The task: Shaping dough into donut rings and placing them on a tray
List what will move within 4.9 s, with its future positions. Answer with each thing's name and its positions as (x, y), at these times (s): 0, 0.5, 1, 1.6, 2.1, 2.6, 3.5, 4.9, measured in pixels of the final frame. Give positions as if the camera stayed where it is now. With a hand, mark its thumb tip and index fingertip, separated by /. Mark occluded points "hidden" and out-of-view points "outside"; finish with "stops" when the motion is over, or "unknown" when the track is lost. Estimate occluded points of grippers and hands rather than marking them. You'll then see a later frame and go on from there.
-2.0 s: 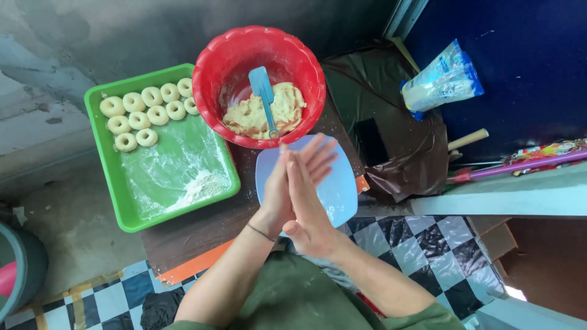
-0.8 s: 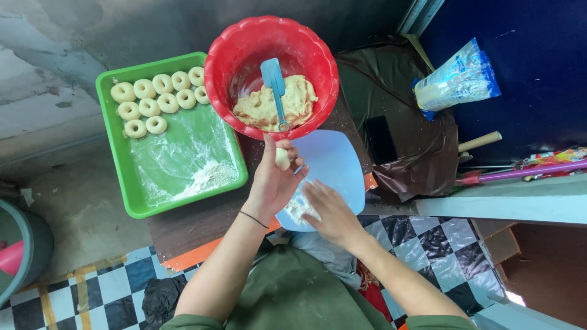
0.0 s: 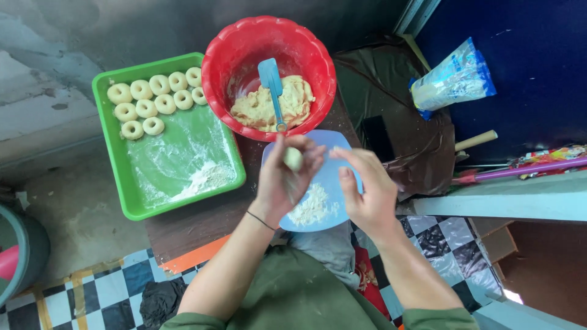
small pale dough ball: (293, 159) hidden hidden (298, 163) hidden hidden (312, 166) hidden
left hand: (277, 132)/(305, 136) (299, 148)/(327, 142) (283, 143)/(312, 126) (286, 138)/(320, 133) (299, 166)/(322, 146) (295, 156)/(324, 134) (297, 144)/(325, 140) (306, 167)/(328, 156)
right hand: (330, 173)/(325, 151) (299, 201)/(310, 136) (292, 189)/(305, 137) (366, 159)/(363, 111) (295, 175)/(306, 119) (287, 212)/(298, 142) (337, 153)/(344, 104) (287, 208)/(291, 146)

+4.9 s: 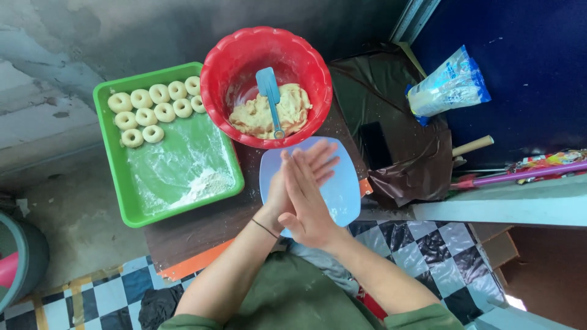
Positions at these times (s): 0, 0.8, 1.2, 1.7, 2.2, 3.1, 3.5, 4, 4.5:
left hand: (304, 174)/(325, 163) (313, 178)/(334, 178) (304, 172)/(338, 153) (286, 145)/(323, 136) (296, 156)/(327, 136) (296, 167)/(325, 143) (302, 156)/(329, 144) (290, 153)/(320, 145) (277, 150)/(313, 140)
right hand: (284, 216)/(289, 154) (294, 192)/(307, 135) (294, 207)/(305, 147) (296, 185)/(310, 134) (318, 180)/(316, 118) (284, 202)/(296, 137) (285, 205)/(298, 138) (362, 161)/(356, 127) (298, 188)/(295, 171)

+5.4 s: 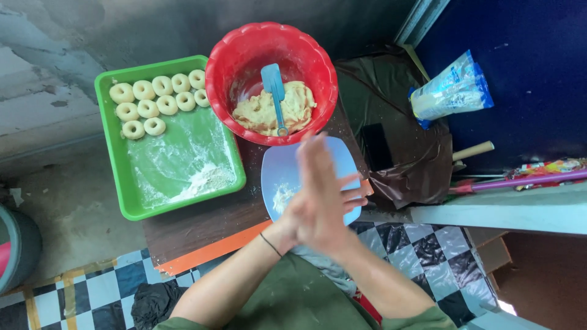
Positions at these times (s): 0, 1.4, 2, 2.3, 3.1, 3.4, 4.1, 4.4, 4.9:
left hand: (278, 148)/(315, 133) (291, 151)/(325, 148) (275, 149)/(315, 137) (282, 153)/(322, 140) (287, 153)/(327, 150) (294, 156)/(329, 154) (298, 159)/(324, 156) stops
right hand: (289, 213)/(297, 147) (320, 187)/(311, 152) (322, 183)/(325, 153) (301, 202)/(296, 177) stops

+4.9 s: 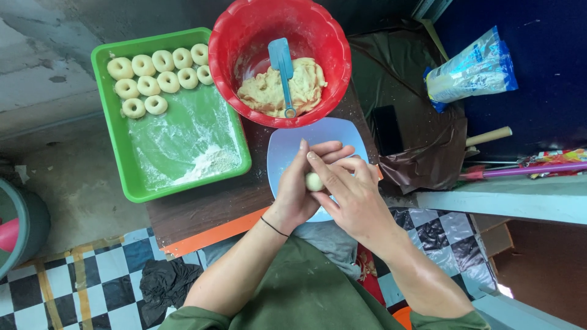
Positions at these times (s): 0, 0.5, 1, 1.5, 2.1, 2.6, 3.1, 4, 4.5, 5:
left hand: (305, 142)/(336, 145) (301, 141)/(332, 141) (298, 138)/(346, 136) (295, 138)/(339, 133) (301, 140)/(335, 140) (306, 141)/(341, 143) (307, 141)/(347, 140) (311, 142)/(344, 147) (304, 144)/(338, 149) (295, 142)/(338, 128)
right hand: (314, 188)/(310, 159) (311, 195)/(316, 160) (301, 208)/(304, 169) (317, 205)/(313, 166) (310, 196)/(308, 165) (314, 190)/(313, 159) (317, 191)/(318, 161) (316, 189)/(312, 160) (320, 193)/(314, 137) (310, 199)/(310, 168)

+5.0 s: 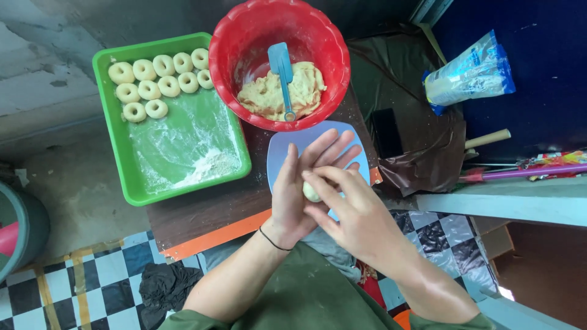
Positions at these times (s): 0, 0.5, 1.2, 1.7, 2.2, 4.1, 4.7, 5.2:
left hand: (293, 145)/(336, 132) (303, 144)/(341, 139) (300, 147)/(339, 144) (290, 163)/(320, 145) (297, 152)/(343, 140) (312, 166)/(302, 157) (287, 143)/(330, 138) (300, 148)/(336, 145)
right hand: (308, 203)/(308, 172) (314, 196)/(317, 162) (314, 199)/(312, 166) (338, 203)/(337, 155) (316, 188)/(314, 157) (313, 196)/(304, 151) (306, 201)/(310, 175) (311, 193)/(310, 168)

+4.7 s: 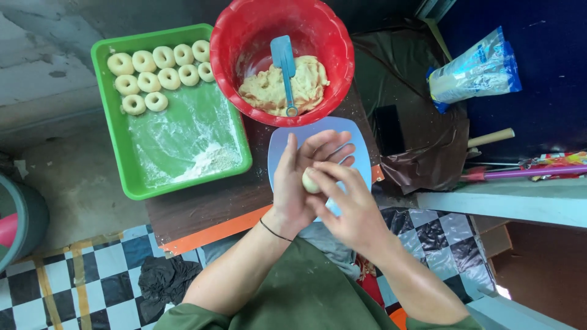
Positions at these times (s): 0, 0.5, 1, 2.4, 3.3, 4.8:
small pale dough ball: (311, 181) (313, 181) (309, 176) (305, 180) (303, 184) (289, 173)
left hand: (289, 136)/(333, 132) (302, 142)/(339, 139) (299, 142)/(331, 141) (282, 137)/(325, 139) (278, 139)/(322, 146) (264, 133)/(302, 132)
right hand: (308, 195)/(312, 169) (313, 187)/(312, 162) (316, 183)/(317, 170) (326, 196)/(310, 177) (333, 201)/(306, 181) (321, 198)/(322, 192)

